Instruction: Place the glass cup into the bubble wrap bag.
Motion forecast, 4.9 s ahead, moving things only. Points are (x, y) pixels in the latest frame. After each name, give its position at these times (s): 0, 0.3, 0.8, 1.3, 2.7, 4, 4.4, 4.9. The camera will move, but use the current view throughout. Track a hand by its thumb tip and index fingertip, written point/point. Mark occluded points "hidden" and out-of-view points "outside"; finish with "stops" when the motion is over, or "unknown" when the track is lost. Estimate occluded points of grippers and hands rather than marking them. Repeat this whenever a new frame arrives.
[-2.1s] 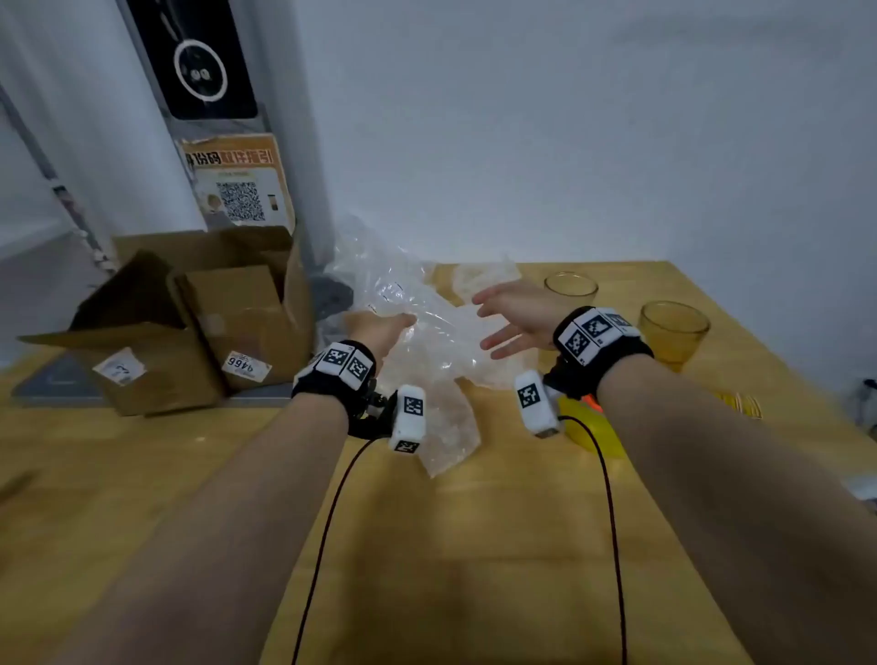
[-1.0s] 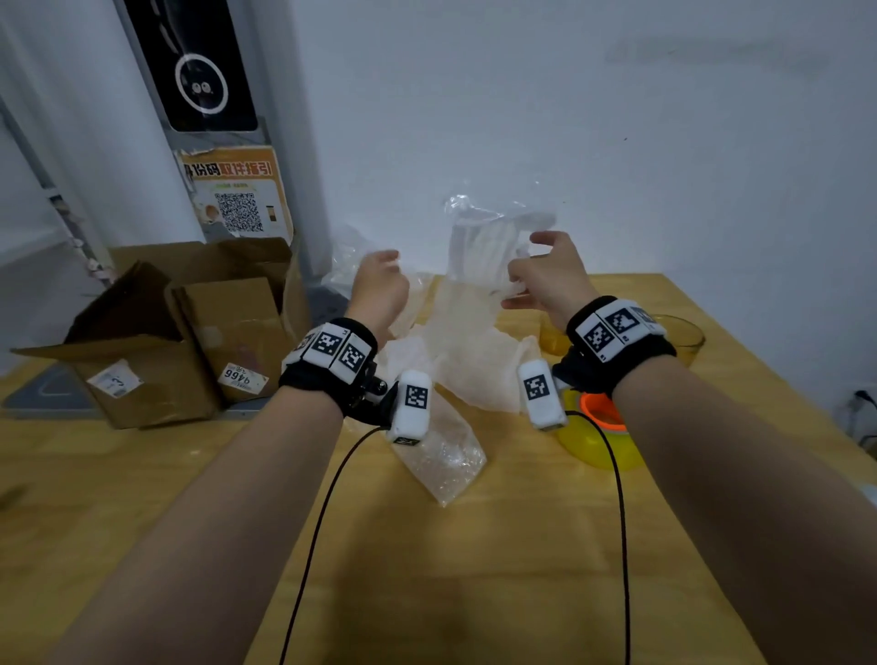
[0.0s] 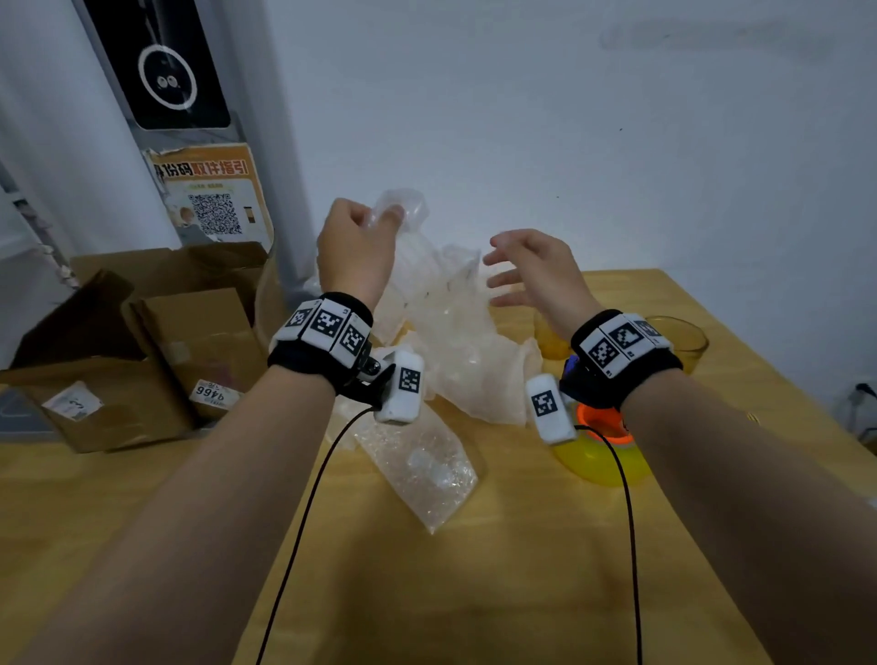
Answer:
amber glass cup: (551, 333) (553, 317) (549, 266) (549, 170) (493, 275) (497, 365) (491, 355) (514, 371)
clear bubble wrap bag: (432, 274) (422, 253) (431, 255) (453, 264) (466, 237) (481, 290) (469, 296) (481, 319)
left hand: (394, 202)/(378, 219) (403, 208)/(380, 218) (408, 214)/(384, 223) (409, 204)/(386, 211) (486, 302)/(445, 253) (500, 324)/(471, 268) (481, 285)/(460, 277) (485, 291)/(455, 318)
right hand: (497, 246)/(493, 250) (541, 310)/(546, 315) (561, 267)/(556, 258) (527, 207)/(535, 198) (491, 233)/(485, 239) (479, 294)/(482, 311) (509, 242)/(517, 244) (481, 308)/(495, 231)

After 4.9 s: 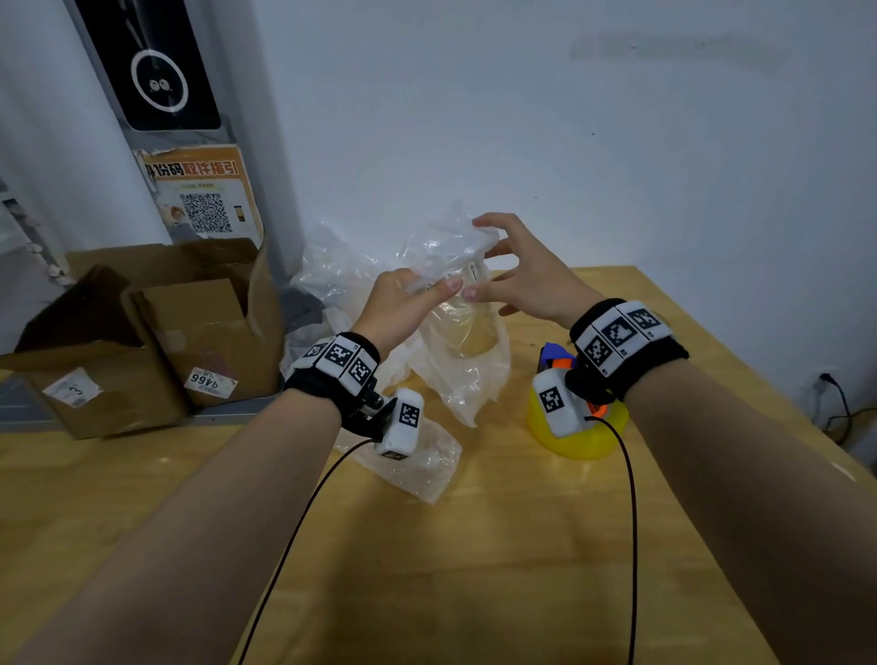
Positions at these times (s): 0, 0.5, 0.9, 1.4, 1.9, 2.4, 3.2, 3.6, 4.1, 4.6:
amber glass cup: (466, 315) (471, 334) (475, 335) (464, 354) (456, 376) (453, 393) (465, 410) (473, 412) (468, 412) (477, 410)
clear bubble wrap bag: (459, 304) (468, 313) (472, 311) (462, 322) (453, 355) (453, 372) (469, 395) (476, 401) (468, 405) (473, 399)
left hand: (462, 278)/(436, 305) (453, 275)/(463, 288) (460, 281)/(458, 297) (450, 300)/(445, 296) (449, 329)/(438, 314) (426, 284)/(452, 299) (452, 372)/(445, 361) (451, 376)/(451, 386) (456, 384)/(448, 377) (472, 397)/(452, 392)
right hand: (458, 294)/(471, 224) (463, 301)/(477, 273) (469, 286)/(471, 262) (465, 301)/(468, 274) (460, 299)/(472, 279) (456, 332)/(478, 326) (458, 347)/(483, 325) (469, 364)/(492, 339) (462, 376)/(484, 324) (471, 377)/(485, 335)

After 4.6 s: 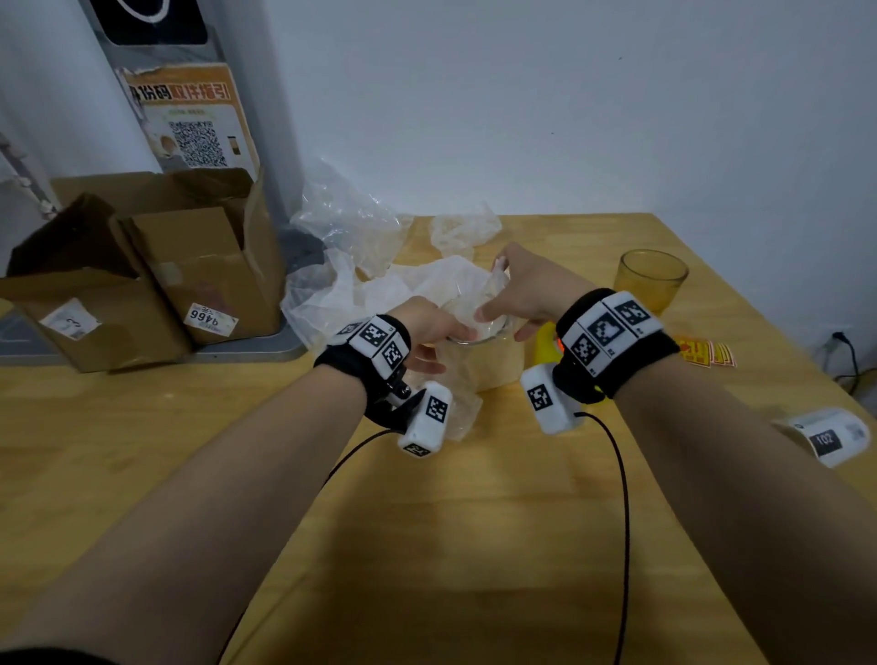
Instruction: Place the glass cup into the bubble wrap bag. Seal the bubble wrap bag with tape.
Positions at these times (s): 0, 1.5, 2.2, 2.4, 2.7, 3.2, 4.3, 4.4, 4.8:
amber glass cup: (482, 348) (478, 328) (466, 344) (452, 346) (441, 356) stops
clear bubble wrap bag: (480, 336) (486, 313) (464, 337) (451, 341) (437, 358) stops
blue and orange tape dispenser with tape roll: (555, 351) (594, 367) (562, 265) (528, 276) (492, 285) (443, 290) (440, 304) (446, 302) (531, 290)
left hand: (478, 338)/(457, 334) (451, 300)/(450, 305) (428, 345)/(425, 344) (414, 328)/(405, 316) (398, 303)/(411, 314) (414, 286)/(429, 308) (406, 330)/(408, 329) (410, 323)/(409, 324) (389, 307)/(385, 313)
right hand: (477, 317)/(494, 274) (598, 348)/(613, 329) (568, 249)/(566, 196) (551, 252)/(543, 202) (536, 256)/(518, 211) (518, 260)/(486, 223) (510, 277)/(513, 227) (519, 273)/(520, 224) (593, 272)/(593, 219)

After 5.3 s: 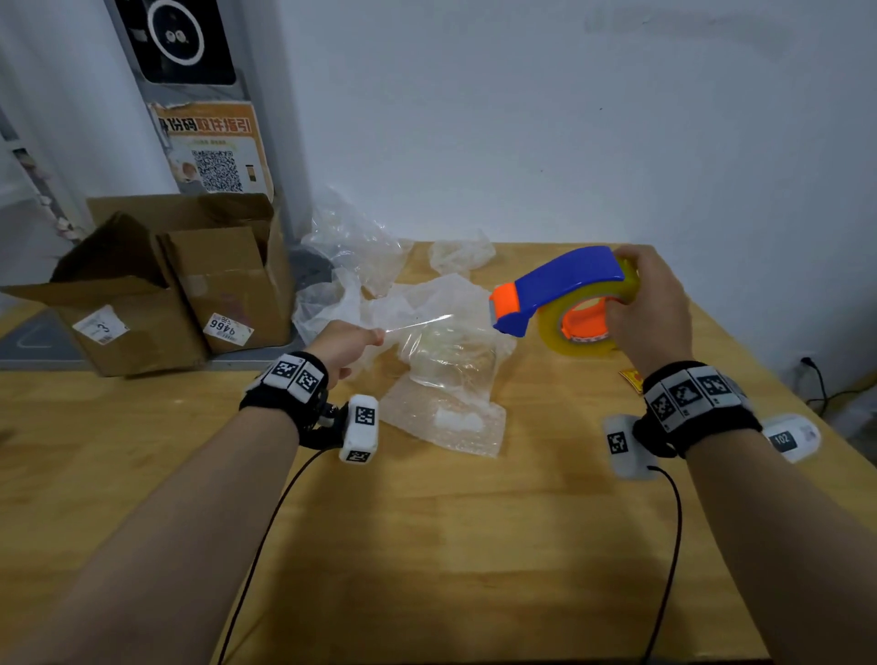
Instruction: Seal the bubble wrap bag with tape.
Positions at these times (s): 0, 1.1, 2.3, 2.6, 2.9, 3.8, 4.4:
amber glass cup: (451, 359) (451, 359) (475, 339) (423, 317) (431, 307) (441, 295) (430, 290)
clear bubble wrap bag: (451, 357) (451, 357) (480, 337) (430, 314) (438, 297) (443, 289) (428, 283)
blue and orange tape dispenser with tape roll: (575, 303) (572, 337) (565, 308) (575, 272) (578, 275) (509, 295) (502, 284)
left hand: (382, 331)/(372, 336) (405, 330)/(387, 323) (464, 370)/(455, 310) (426, 343)/(401, 292) (431, 315)/(409, 294) (456, 285)/(433, 296) (436, 277)/(409, 292)
right hand: (621, 307)/(612, 257) (617, 340)/(607, 297) (597, 309)/(603, 269) (609, 274)/(609, 220) (617, 282)/(624, 203) (528, 301)/(532, 239) (519, 290)/(516, 222)

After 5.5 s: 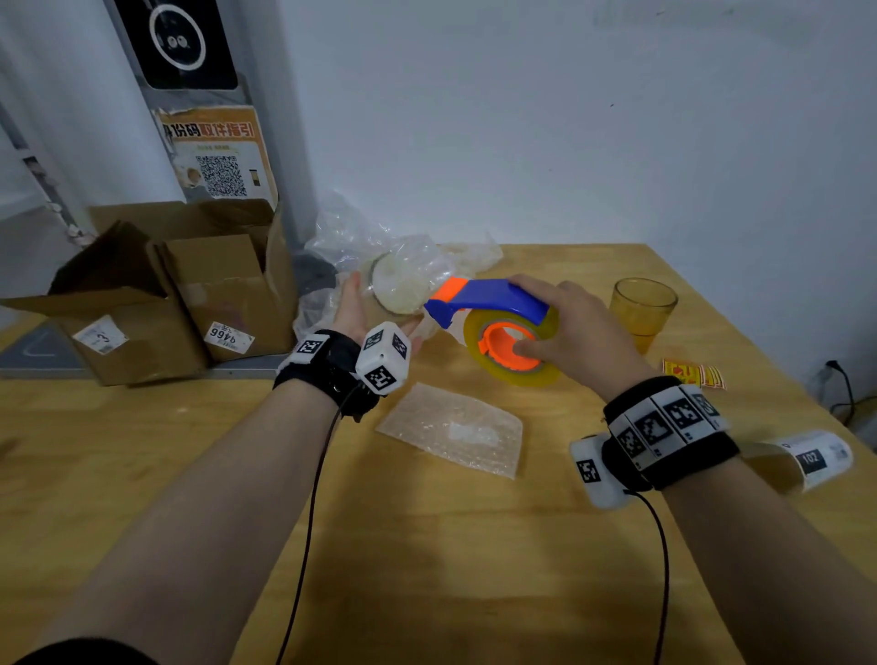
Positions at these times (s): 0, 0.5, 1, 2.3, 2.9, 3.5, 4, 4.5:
amber glass cup: (401, 282) (420, 314) (399, 338) (411, 324) (413, 338) (427, 326) stops
clear bubble wrap bag: (408, 278) (423, 303) (397, 336) (412, 325) (415, 338) (427, 326) (428, 321) (433, 326)
blue and orange tape dispenser with tape roll: (504, 332) (503, 317) (458, 317) (511, 363) (509, 362) (528, 372) (503, 364) (527, 382)
left hand: (364, 266)/(408, 305) (409, 335)/(468, 352) (409, 327)/(379, 274) (408, 301)/(393, 308) (430, 322)/(436, 318) (450, 327)/(438, 321) (451, 337)/(438, 319) (459, 330)/(430, 315)
right hand: (515, 345)/(512, 276) (507, 323)/(507, 262) (472, 321)/(469, 262) (522, 372)/(504, 317) (526, 371)/(502, 318) (542, 378)/(512, 324) (504, 345)/(489, 316) (524, 361)/(527, 336)

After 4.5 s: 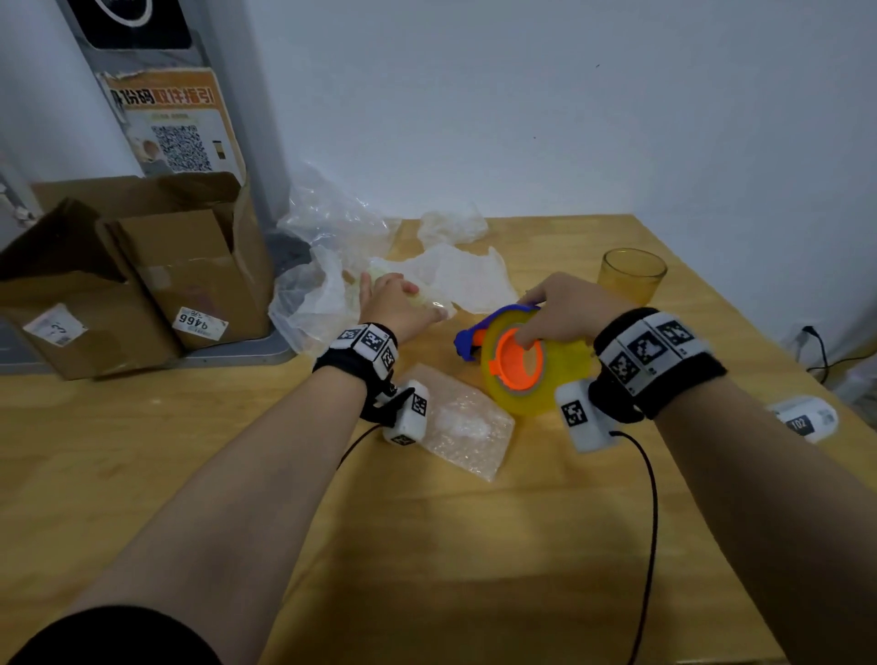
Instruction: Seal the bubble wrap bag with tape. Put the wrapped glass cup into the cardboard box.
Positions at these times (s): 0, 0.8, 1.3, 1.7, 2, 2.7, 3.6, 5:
amber glass cup: (417, 304) (416, 304) (410, 303) (409, 298) (429, 287) (445, 304) (447, 309) (420, 213)
clear bubble wrap bag: (418, 304) (418, 304) (413, 303) (411, 298) (430, 287) (445, 306) (448, 311) (420, 210)
blue and orange tape dispenser with tape roll: (518, 359) (568, 316) (548, 327) stops
left hand: (444, 308)/(414, 293) (430, 313)/(415, 293) (419, 321)/(398, 286) (423, 306)/(399, 273) (445, 289)/(419, 258) (463, 302)/(439, 277) (469, 323)/(444, 284) (246, 252)/(209, 254)
right hand: (513, 337)/(515, 311) (571, 300)/(583, 298) (553, 315)/(577, 326) (527, 295)/(557, 287) (476, 246)/(476, 291) (473, 286)/(475, 305) (473, 314)/(500, 315) (431, 207)/(453, 192)

